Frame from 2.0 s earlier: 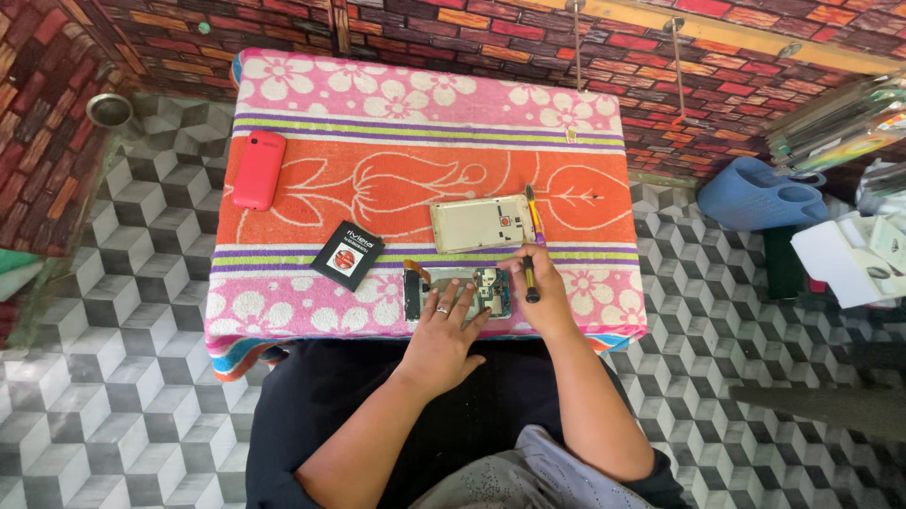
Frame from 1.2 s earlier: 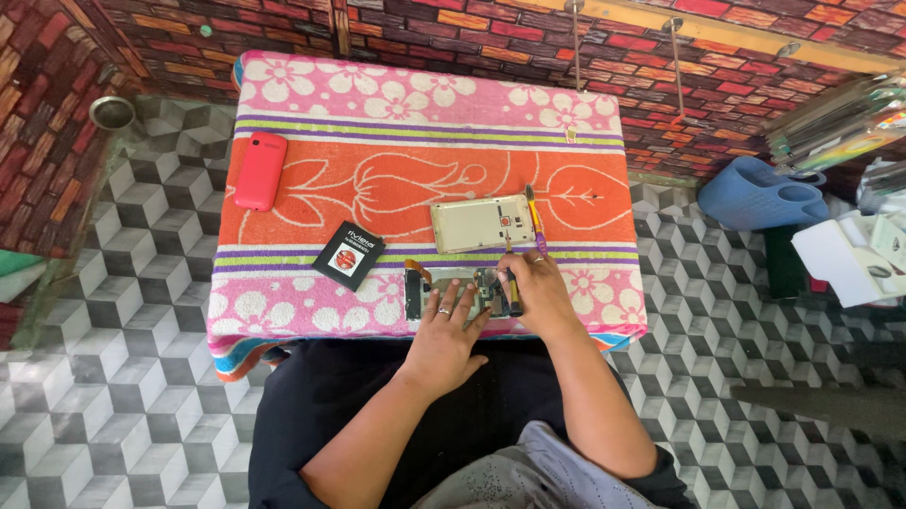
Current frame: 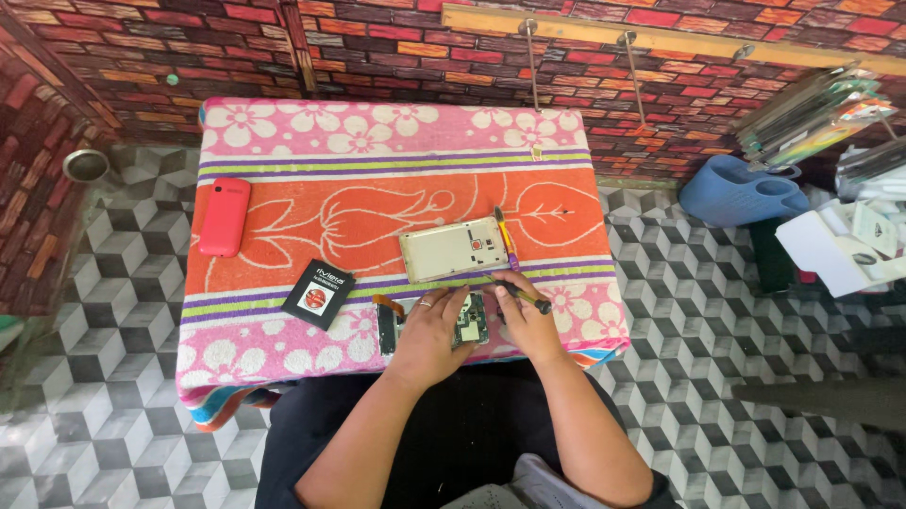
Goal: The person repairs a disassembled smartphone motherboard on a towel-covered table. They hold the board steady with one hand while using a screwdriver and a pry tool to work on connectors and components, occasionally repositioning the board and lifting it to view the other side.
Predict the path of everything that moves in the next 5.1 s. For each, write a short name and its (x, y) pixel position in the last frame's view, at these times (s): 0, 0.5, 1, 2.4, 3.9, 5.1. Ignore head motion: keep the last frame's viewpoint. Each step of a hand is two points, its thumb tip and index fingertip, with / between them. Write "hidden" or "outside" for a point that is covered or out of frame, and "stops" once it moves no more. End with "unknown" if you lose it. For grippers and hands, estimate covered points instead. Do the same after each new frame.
black and yellow screwdriver: (521, 294) (498, 308) (486, 307) (493, 313) (526, 291) (516, 284)
left hand: (473, 347)/(464, 286) (468, 350)/(456, 284) (471, 352)/(458, 286) (481, 350)/(467, 286) (473, 344)/(489, 292) (470, 353)/(461, 275)
right hand: (499, 289)/(496, 276) (482, 296)/(482, 281) (477, 298)/(479, 278) (486, 296)/(490, 280) (500, 290)/(498, 283) (492, 287)/(492, 285)

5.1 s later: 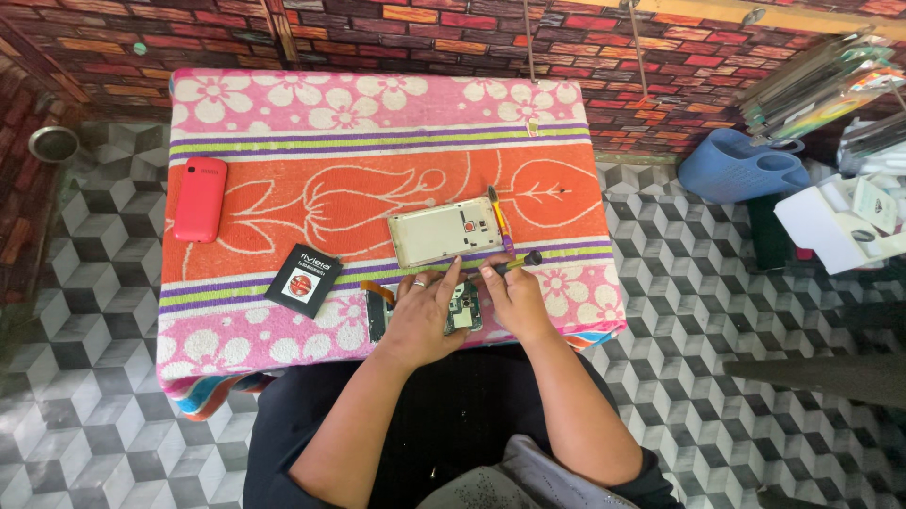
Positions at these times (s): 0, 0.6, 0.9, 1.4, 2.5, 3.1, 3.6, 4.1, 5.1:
black and yellow screwdriver: (511, 264) (522, 265) (526, 267) (524, 269) (520, 268) (538, 288) (528, 282) (531, 289) (521, 281)
left hand: (464, 334)/(454, 256) (464, 333)/(462, 257) (464, 331)/(474, 270) (464, 330)/(465, 272) (457, 334)/(449, 268) stops
right hand: (486, 268)/(487, 266) (495, 265)/(492, 265) (501, 264)/(497, 262) (499, 265)/(495, 263) (493, 271)/(501, 263) (520, 285)/(519, 282) (506, 281)/(506, 280) (509, 285)/(508, 286) (495, 282)/(501, 277)

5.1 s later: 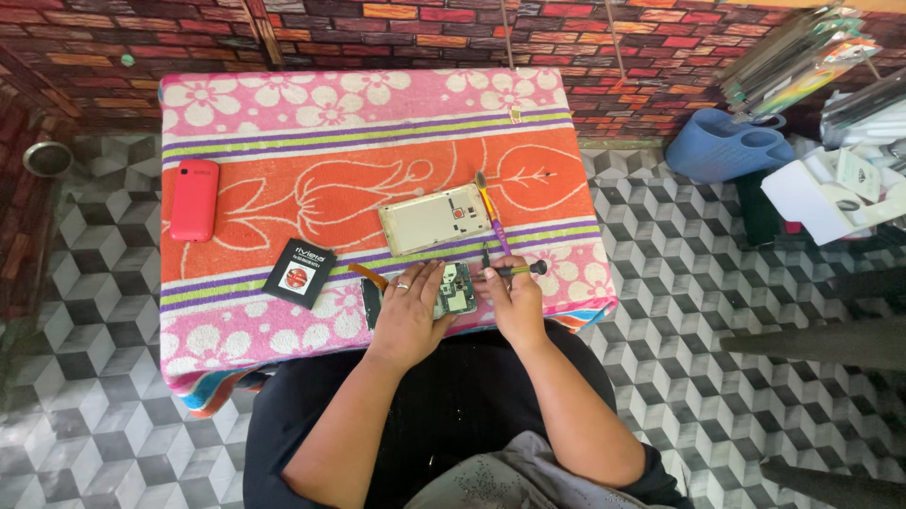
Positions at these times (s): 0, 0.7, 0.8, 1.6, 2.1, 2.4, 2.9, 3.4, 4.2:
black and yellow screwdriver: (515, 269) (522, 266) (520, 264) (522, 262) (508, 270) (528, 275) (520, 285) (503, 297) (524, 274)
green smartphone motherboard: (456, 290) (456, 290) (456, 290) (456, 290) (456, 290) (456, 290) (456, 290) (451, 291) (427, 275)
left hand: (453, 318)/(439, 264) (453, 319)/(440, 267) (453, 318)/(440, 266) (453, 320)/(441, 267) (453, 319)/(440, 268) (450, 319)/(439, 266) (444, 318)/(433, 265) (444, 320)/(436, 266) (414, 279)/(416, 268)
right hand: (489, 271)/(495, 265) (498, 265)/(502, 259) (496, 263)/(499, 258) (498, 259)/(498, 258) (485, 269)/(489, 264) (511, 271)/(511, 271) (503, 282)/(502, 283) (482, 299)/(484, 292) (508, 271)/(505, 268)

